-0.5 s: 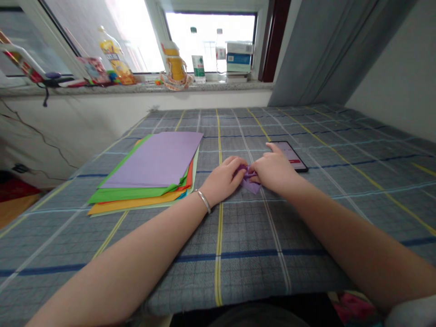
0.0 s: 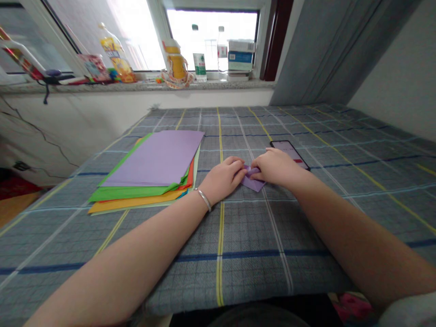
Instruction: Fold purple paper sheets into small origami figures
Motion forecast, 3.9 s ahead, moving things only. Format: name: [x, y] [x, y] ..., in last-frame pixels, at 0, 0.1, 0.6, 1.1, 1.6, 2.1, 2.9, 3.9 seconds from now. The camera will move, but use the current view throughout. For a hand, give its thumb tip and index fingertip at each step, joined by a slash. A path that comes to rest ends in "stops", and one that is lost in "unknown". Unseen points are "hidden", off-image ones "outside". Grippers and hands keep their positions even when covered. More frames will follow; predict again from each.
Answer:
purple origami boat: [251, 178] [250, 176] [250, 171] [248, 171] [245, 173] [249, 171] [254, 177] [243, 177]
left hand: [246, 171]/[246, 173] [243, 169]/[243, 171] [238, 168]/[234, 172] [234, 165]/[225, 172] [234, 172]/[229, 169] [243, 169]/[241, 167] [250, 183]/[257, 162] [239, 187]/[238, 186]
right hand: [252, 176]/[256, 174] [254, 175]/[259, 173] [265, 173]/[267, 174] [259, 169]/[261, 169] [254, 171]/[255, 167] [253, 167]/[256, 164] [257, 165]/[255, 178] [244, 183]/[244, 186]

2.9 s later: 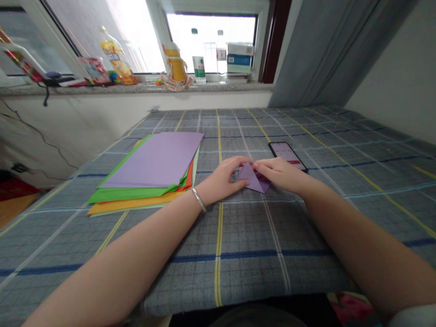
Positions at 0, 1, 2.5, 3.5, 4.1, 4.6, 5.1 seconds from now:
purple origami boat: [251, 178] [241, 178] [242, 174] [241, 177] stops
left hand: [248, 184]/[255, 163] [237, 188]/[236, 187] [231, 172]/[225, 169] [229, 180]/[220, 174] [229, 186]/[221, 177] [235, 181]/[237, 180] [233, 186]/[234, 186]
right hand: [254, 166]/[253, 179] [242, 184]/[242, 187] [252, 173]/[259, 174] [253, 178]/[261, 177] [253, 183]/[258, 176] [250, 174]/[256, 178] [246, 191]/[244, 188]

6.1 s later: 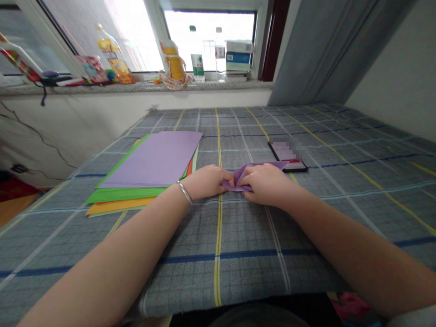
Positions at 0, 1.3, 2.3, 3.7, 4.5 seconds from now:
left hand: [227, 188]/[231, 190] [223, 173]/[217, 178] [235, 178]/[235, 165] [231, 184]/[234, 168] [239, 185]/[236, 164]
right hand: [243, 192]/[242, 189] [250, 174]/[252, 173] [244, 178]/[250, 173] [253, 182]/[255, 171] [261, 183]/[243, 167]

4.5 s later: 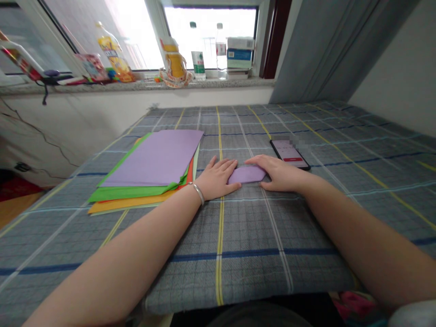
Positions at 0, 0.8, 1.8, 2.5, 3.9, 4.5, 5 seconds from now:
left hand: [241, 184]/[238, 163] [241, 168]/[243, 166] [243, 169]/[243, 167] [230, 174]/[229, 171] [240, 175]/[243, 173] [235, 180]/[241, 183] [235, 186]/[236, 186]
right hand: [263, 182]/[245, 165] [249, 169]/[247, 169] [245, 169]/[247, 171] [252, 179]/[256, 176] [253, 166]/[246, 162] [252, 179]/[247, 183] [255, 183]/[250, 188]

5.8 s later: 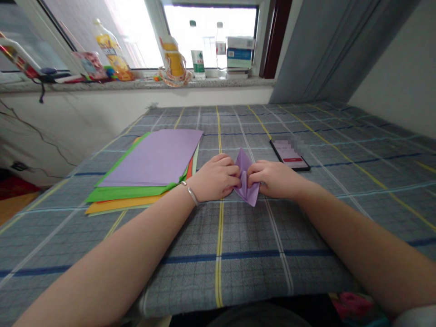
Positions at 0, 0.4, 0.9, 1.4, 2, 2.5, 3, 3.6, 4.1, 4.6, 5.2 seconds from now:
purple origami boat: [245, 179] [245, 183] [245, 176] [246, 177] [244, 171] [242, 170] [241, 167] [239, 162] [266, 128] [262, 133] [259, 131]
left hand: [235, 187]/[237, 187] [238, 186]/[237, 188] [229, 176]/[238, 174] [234, 179]/[238, 181] [228, 173]/[237, 172] [231, 163]/[228, 153] unknown
right hand: [257, 184]/[251, 189] [255, 183]/[251, 188] [263, 178]/[252, 179] [262, 179]/[253, 184] [262, 171]/[250, 170] [253, 164]/[255, 162] [258, 151]/[260, 157] [247, 179]/[255, 179] [276, 138]/[278, 143] [272, 140]/[274, 142] [264, 139]/[270, 123]

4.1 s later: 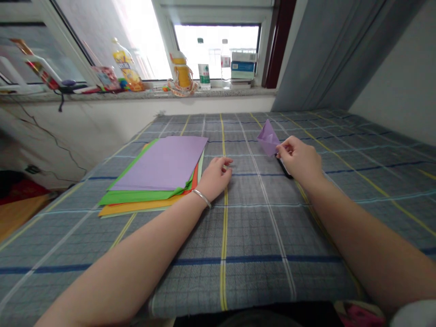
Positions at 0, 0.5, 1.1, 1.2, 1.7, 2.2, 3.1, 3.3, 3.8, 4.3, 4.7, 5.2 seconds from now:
flat purple paper sheet: [167, 163] [167, 163] [167, 163] [167, 163] [165, 161] [165, 160] [169, 162] [188, 166] [205, 170] [205, 171] [215, 178] [234, 186]
left hand: [229, 170]/[232, 163] [231, 173]/[235, 170] [231, 178]/[232, 171] [221, 172]/[220, 166] [194, 169]/[184, 169] [185, 166]/[183, 166] [197, 169]/[191, 171] [218, 176]/[214, 177] [234, 182]/[228, 181] [204, 168]/[193, 163] [204, 167]/[196, 163] [209, 171]/[201, 159]
right hand: [277, 147]/[280, 151] [273, 148]/[276, 150] [267, 148]/[271, 133] [260, 153]/[260, 145] [248, 179]/[245, 177] [248, 180]/[245, 178] [249, 179]/[246, 178] [248, 180]/[242, 170] [240, 181]/[234, 177] [238, 182]/[231, 180] [251, 183]/[239, 181] [263, 194]/[254, 195]

